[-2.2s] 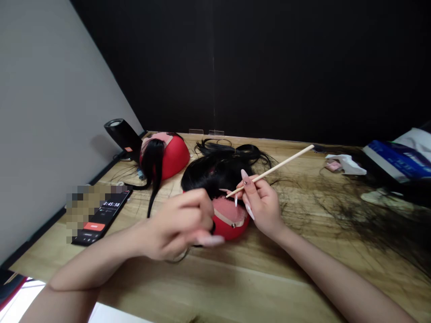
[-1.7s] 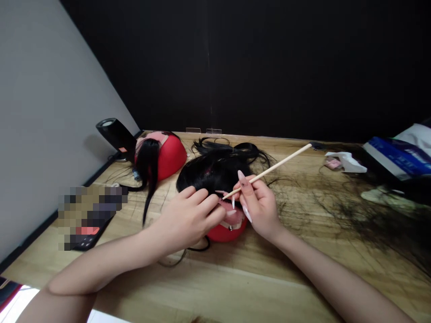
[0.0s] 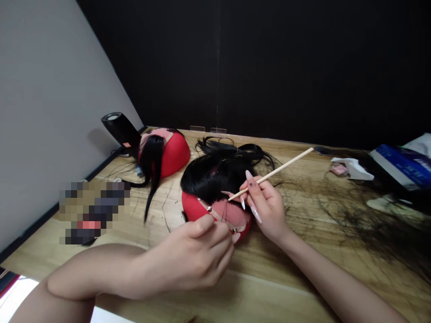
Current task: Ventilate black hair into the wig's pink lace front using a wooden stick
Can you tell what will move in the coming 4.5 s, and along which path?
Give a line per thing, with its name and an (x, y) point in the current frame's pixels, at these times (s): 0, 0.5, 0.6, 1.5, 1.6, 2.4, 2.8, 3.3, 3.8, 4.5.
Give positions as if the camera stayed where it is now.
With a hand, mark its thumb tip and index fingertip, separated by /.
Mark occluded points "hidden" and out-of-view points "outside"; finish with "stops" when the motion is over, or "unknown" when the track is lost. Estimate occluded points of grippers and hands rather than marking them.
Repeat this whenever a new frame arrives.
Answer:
long wooden ventilating stick: (271, 174) (273, 177) (275, 177) (277, 179) (277, 179) (292, 193) (304, 205) (294, 195) (293, 194) (291, 191)
thin bundle of black hair: (224, 214) (224, 212) (224, 212) (223, 212) (224, 212) (225, 213) (224, 212) (224, 212) (223, 216) (187, 228)
left hand: (228, 247)/(224, 242) (241, 271)/(221, 269) (242, 271)/(222, 271) (244, 268)/(225, 272) (244, 268)/(225, 273) (244, 270)/(225, 273) (246, 263)/(227, 270) (243, 266)/(224, 270) (243, 275)/(222, 274) (245, 294)/(222, 286)
right hand: (249, 178)/(243, 189) (249, 181)/(242, 191) (249, 182)/(243, 191) (249, 183)/(242, 192) (249, 184)/(242, 192) (254, 192)/(244, 198) (251, 198)/(245, 200) (255, 194)/(246, 199) (254, 195)/(244, 201) (252, 196)/(241, 203)

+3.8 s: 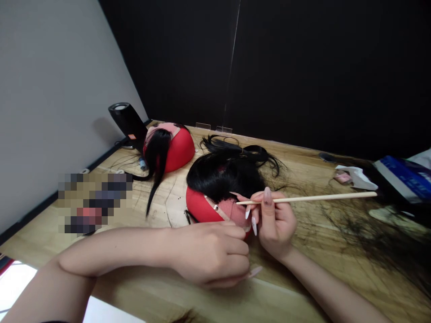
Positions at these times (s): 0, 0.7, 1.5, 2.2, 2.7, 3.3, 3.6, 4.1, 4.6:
long wooden ventilating stick: (306, 198) (305, 195) (297, 183) (295, 187) (288, 179) (285, 178) (287, 179) (291, 181) (317, 182)
thin bundle of black hair: (230, 215) (193, 225) (192, 225) (193, 226) (192, 222) (192, 220) (191, 220) (191, 220) (187, 218)
left hand: (251, 276)/(228, 274) (252, 295)/(227, 286) (256, 302)/(230, 293) (254, 303)/(226, 294) (253, 284)/(225, 291) (250, 281)/(221, 279) (253, 285)/(222, 280) (251, 282)/(221, 278) (250, 271)/(228, 272)
right hand: (265, 197)/(253, 201) (263, 197)/(251, 203) (260, 190)/(252, 200) (263, 191)/(250, 202) (262, 184)/(251, 197) (258, 183)/(252, 195) (257, 181)/(254, 196) (258, 182)/(258, 198) (267, 182)/(260, 194)

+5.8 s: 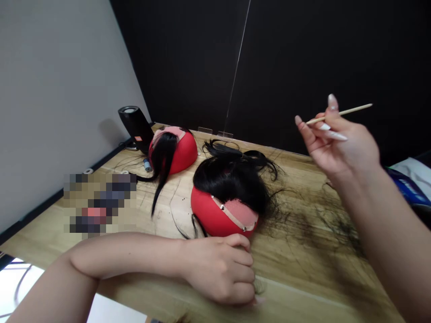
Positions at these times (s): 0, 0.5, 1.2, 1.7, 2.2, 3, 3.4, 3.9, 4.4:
long wooden ventilating stick: (339, 114) (411, 107) (257, 195) (250, 200) (251, 186) (257, 160) (264, 168) (279, 185) (300, 187)
thin bundle of black hair: (199, 227) (195, 221) (216, 268) (215, 269) (215, 268) (215, 268) (217, 268) (241, 217) (238, 227)
left hand: (259, 304)/(237, 287) (257, 286)/(234, 271) (246, 260)/(228, 261) (246, 261)/(226, 261) (245, 262)/(226, 261) (245, 262)/(226, 262) (251, 262)/(231, 263) (241, 201)/(237, 219) (229, 186)/(210, 218)
right hand: (323, 110)/(316, 109) (389, 96)/(382, 114) (250, 199)/(236, 202) (248, 205)/(238, 201) (241, 194)/(251, 200) (241, 170)/(255, 176) unknown

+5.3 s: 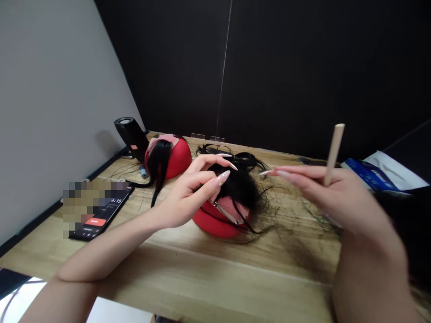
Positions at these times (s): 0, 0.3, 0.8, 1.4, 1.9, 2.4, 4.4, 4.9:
long wooden ventilating stick: (330, 170) (256, 160) (277, 150) (380, 155) (322, 152) (319, 143) hidden hidden
thin bundle of black hair: (231, 205) (238, 186) (223, 145) (185, 134) (246, 156) (208, 144) (207, 214) (213, 214)
left hand: (223, 179)/(213, 202) (243, 155)/(231, 183) (186, 88)/(189, 116) (193, 80)/(190, 117) (251, 124)/(237, 160) (233, 93)/(214, 141) (244, 158)/(218, 182) (248, 160)/(222, 182)
right hand: (282, 175)/(274, 174) (219, 197)/(220, 179) (245, 167)/(248, 184) (334, 163)/(336, 166) (252, 162)/(242, 149) (261, 157)/(260, 153) unknown

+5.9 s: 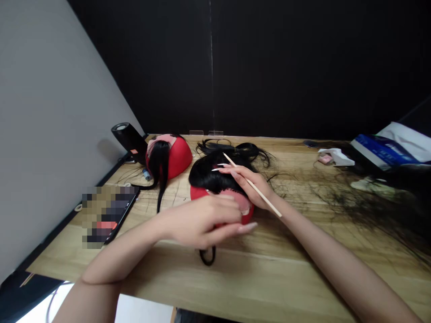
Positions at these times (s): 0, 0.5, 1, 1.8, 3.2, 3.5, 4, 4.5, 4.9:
long wooden ventilating stick: (253, 185) (354, 146) (361, 136) (284, 222) (307, 202) (303, 198) (293, 174) (295, 179) (296, 179)
thin bundle of black hair: (207, 255) (201, 228) (214, 233) (213, 233) (225, 185) stops
left hand: (248, 233)/(229, 241) (226, 204)/(221, 210) (223, 209)/(214, 218) (222, 209)/(215, 215) (224, 206)/(216, 213) stops
right hand: (233, 174)/(220, 171) (319, 133)/(321, 127) (347, 121)/(343, 141) (252, 205)/(244, 204) (246, 185)/(240, 191) (241, 190)/(239, 191) (242, 183)/(239, 192) stops

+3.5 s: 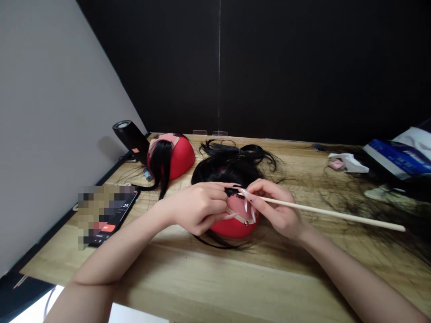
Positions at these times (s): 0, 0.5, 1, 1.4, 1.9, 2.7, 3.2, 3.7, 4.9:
long wooden ventilating stick: (322, 212) (309, 183) (312, 188) (313, 189) (313, 190) (299, 177) (307, 185) stops
right hand: (248, 197)/(246, 198) (250, 190)/(246, 199) (249, 193)/(245, 199) (249, 192)/(246, 199) (249, 192)/(246, 199) (252, 185)/(248, 194) (249, 190)/(246, 199) stops

